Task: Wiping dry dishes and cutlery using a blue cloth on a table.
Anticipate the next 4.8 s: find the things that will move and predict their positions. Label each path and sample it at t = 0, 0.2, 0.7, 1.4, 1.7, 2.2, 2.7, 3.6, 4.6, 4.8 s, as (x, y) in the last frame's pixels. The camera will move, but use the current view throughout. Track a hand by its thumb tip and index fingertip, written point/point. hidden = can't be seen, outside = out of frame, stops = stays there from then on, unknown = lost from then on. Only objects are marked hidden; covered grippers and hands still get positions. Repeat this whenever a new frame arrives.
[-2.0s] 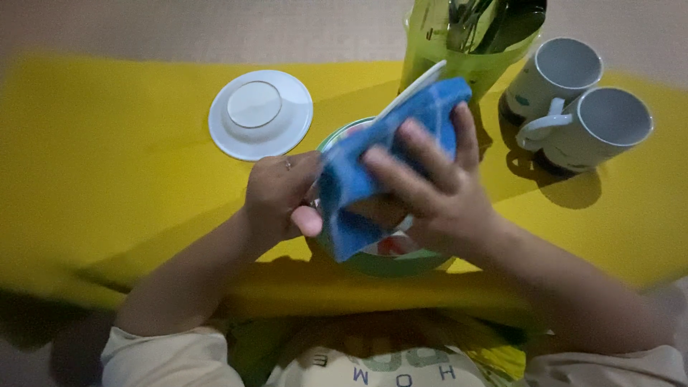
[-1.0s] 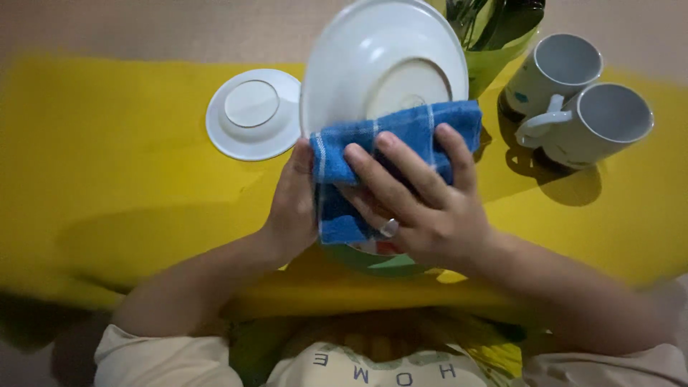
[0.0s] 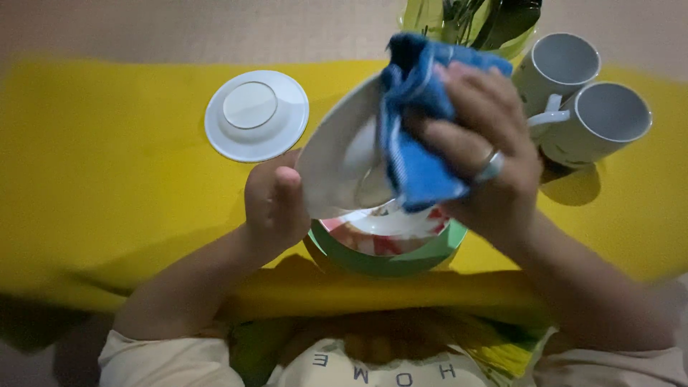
blue checked cloth: (430, 118) (387, 178) (433, 103) (402, 144) (416, 126) (376, 190) (418, 152) (374, 172) (419, 127) (422, 123)
white plate: (365, 145) (389, 130) (326, 99) (362, 115) (362, 115) (379, 130) (359, 163) (382, 89) (258, 113) (258, 113)
left hand: (287, 175)/(330, 176) (316, 183)/(331, 181) (196, 90)/(262, 65) (260, 131)/(317, 120) (254, 124)/(315, 120) (263, 165)/(332, 149) (311, 200)/(330, 187) (286, 114)/(318, 97) (220, 86)/(216, 87) (222, 85)/(214, 82)
right hand: (403, 169)/(426, 127) (373, 226)/(341, 221) (408, 146)/(426, 109) (377, 185)/(376, 163) (385, 199)/(380, 166) (357, 250)/(327, 225) (385, 204)/(393, 190) (353, 226)/(333, 197) (420, 160)/(407, 136) (422, 153)/(411, 130)

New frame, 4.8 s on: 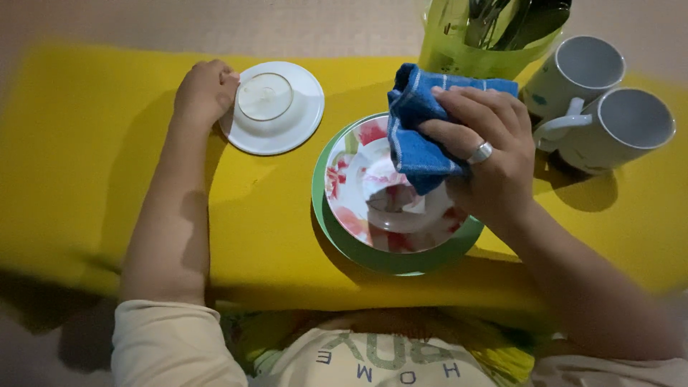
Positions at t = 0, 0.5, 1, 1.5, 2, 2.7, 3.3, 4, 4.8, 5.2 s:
blue checked cloth: (439, 121) (438, 120) (437, 120) (438, 110) (391, 153) (379, 166) (387, 135) (432, 91) (377, 201) (458, 118)
floral plate with white underside: (391, 186) (393, 187) (390, 168) (388, 113) (376, 91) (396, 119) (423, 141) (402, 160) (403, 125) (389, 111)
left hand: (235, 76)/(227, 73) (365, 158)/(365, 118) (355, 145)/(356, 108) (330, 120)/(343, 81) (300, 129)/(326, 102) (314, 151)/(355, 124) (330, 158)/(367, 125) (336, 179)/(346, 127) (311, 138)/(358, 115) (299, 123)/(341, 96)
right hand: (436, 152)/(428, 128) (427, 150)/(431, 124) (432, 151)/(430, 122) (415, 159)/(421, 125) (391, 215)/(362, 155) (382, 226)/(363, 167) (367, 198)/(358, 149) (408, 144)/(410, 97) (409, 246)/(362, 220) (441, 163)/(429, 131)

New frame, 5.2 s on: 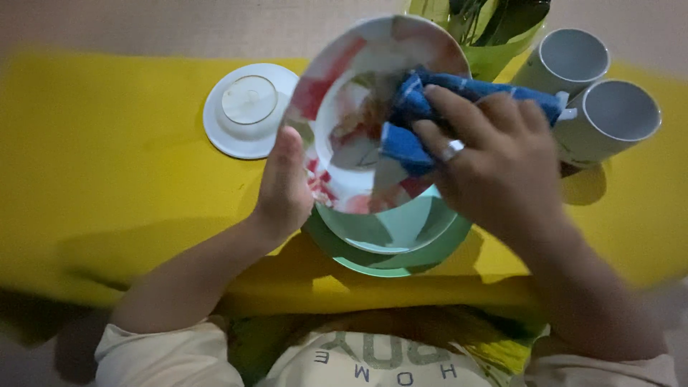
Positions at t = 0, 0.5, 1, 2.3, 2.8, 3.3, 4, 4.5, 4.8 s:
blue checked cloth: (446, 116) (441, 143) (354, 196) (395, 146) (421, 79) (355, 188) (368, 175) (433, 91) (364, 169)
floral plate with white underside: (372, 114) (375, 115) (401, 145) (353, 90) (385, 129) (371, 105) (395, 132) (374, 120) (375, 112)
left hand: (284, 127)/(328, 98) (281, 121)/(336, 97) (273, 181)/(350, 128) (297, 156)/(277, 116) (310, 159)/(335, 112) (270, 130)/(331, 108) (300, 142)/(353, 117) (288, 124)/(303, 86) (273, 125)/(331, 103)
right hand: (431, 163)/(418, 131) (429, 201)/(413, 172) (369, 239)/(341, 228) (387, 183)/(375, 159) (405, 137)/(406, 106) (374, 244)/(331, 197) (365, 224)/(347, 174) (408, 141)/(413, 98) (377, 218)/(335, 181)

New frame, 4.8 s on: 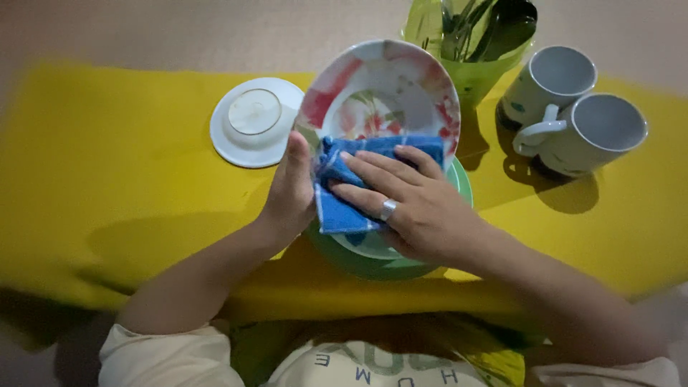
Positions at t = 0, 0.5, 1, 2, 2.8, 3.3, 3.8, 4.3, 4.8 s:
blue checked cloth: (365, 177) (424, 90) (390, 158) (394, 164) (375, 169) (371, 170) (431, 114) (388, 148) (387, 171)
floral plate with white underside: (376, 124) (366, 114) (353, 102) (372, 127) (385, 121) (380, 120) (366, 135) (348, 86) (355, 82)
left hand: (279, 136)/(334, 115) (299, 141)/(323, 103) (273, 150)/(291, 92) (320, 176)/(330, 169) (317, 213)/(346, 176) (332, 235)/(345, 182) (312, 189)/(316, 181) (256, 111)/(306, 98) (262, 108)/(307, 94)
right hand: (378, 225)/(338, 189) (425, 143)/(425, 94) (381, 182)/(351, 158) (377, 206)/(373, 182) (368, 207)/(339, 190) (368, 213)/(344, 193) (405, 160)/(416, 115) (371, 180)/(358, 161) (374, 199)/(359, 190)

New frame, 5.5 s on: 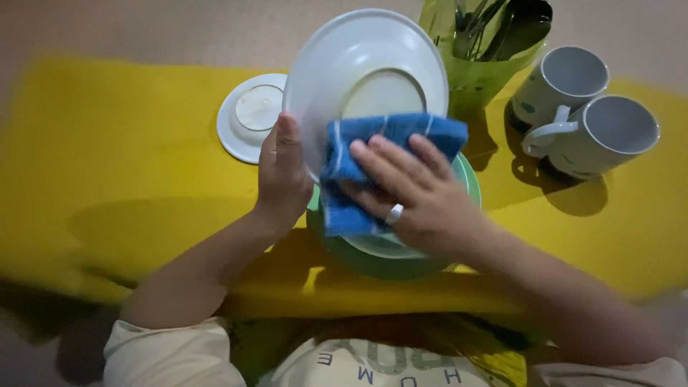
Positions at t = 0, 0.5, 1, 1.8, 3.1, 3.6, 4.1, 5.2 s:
blue checked cloth: (382, 167) (365, 190) (444, 126) (439, 115) (382, 178) stops
floral plate with white underside: (369, 102) (376, 114) (381, 136) (258, 103) (259, 112) stops
mint green plate: (385, 242) (385, 242) (385, 242) (385, 242) (385, 242) (385, 242) (385, 242) (386, 187)
left hand: (277, 117)/(320, 108) (289, 139)/(325, 134) (318, 171)/(322, 187) (207, 69)/(215, 80) unknown
right hand: (372, 217)/(341, 193) (361, 230)/(318, 216) (408, 171)/(441, 137) (453, 136)/(441, 105) (394, 210)/(358, 181) (396, 207)/(358, 179) (395, 217)/(361, 181) (401, 218)/(352, 180)

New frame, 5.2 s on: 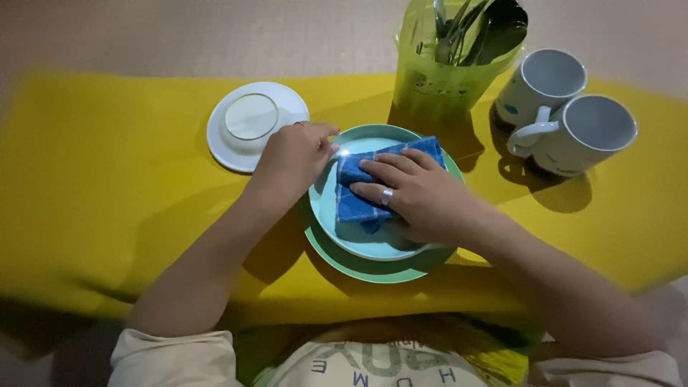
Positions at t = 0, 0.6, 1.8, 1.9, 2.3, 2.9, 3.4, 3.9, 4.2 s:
blue checked cloth: (378, 181) (381, 147) (372, 123) (392, 91) (361, 150) (390, 104) (418, 101) (348, 196) (399, 97)
mint green plate: (380, 192) (378, 161) (386, 151) (382, 151) (396, 149) (384, 149) (345, 104) (377, 125) (384, 147)
left hand: (334, 146)/(334, 134) (324, 110)/(325, 95) (290, 120)/(342, 84) (291, 124)/(335, 80) (288, 124)/(334, 89) (295, 136)/(336, 86) (252, 120)/(272, 60) (271, 159)/(303, 93) (284, 160)/(326, 97)
right hand: (395, 222)/(345, 186) (388, 186)/(354, 164) (362, 170)/(349, 149) (380, 147)/(381, 122) (350, 192)/(337, 171) (377, 140)/(371, 128) (423, 117)/(428, 115) (346, 223)/(334, 202) (388, 141)/(391, 122)

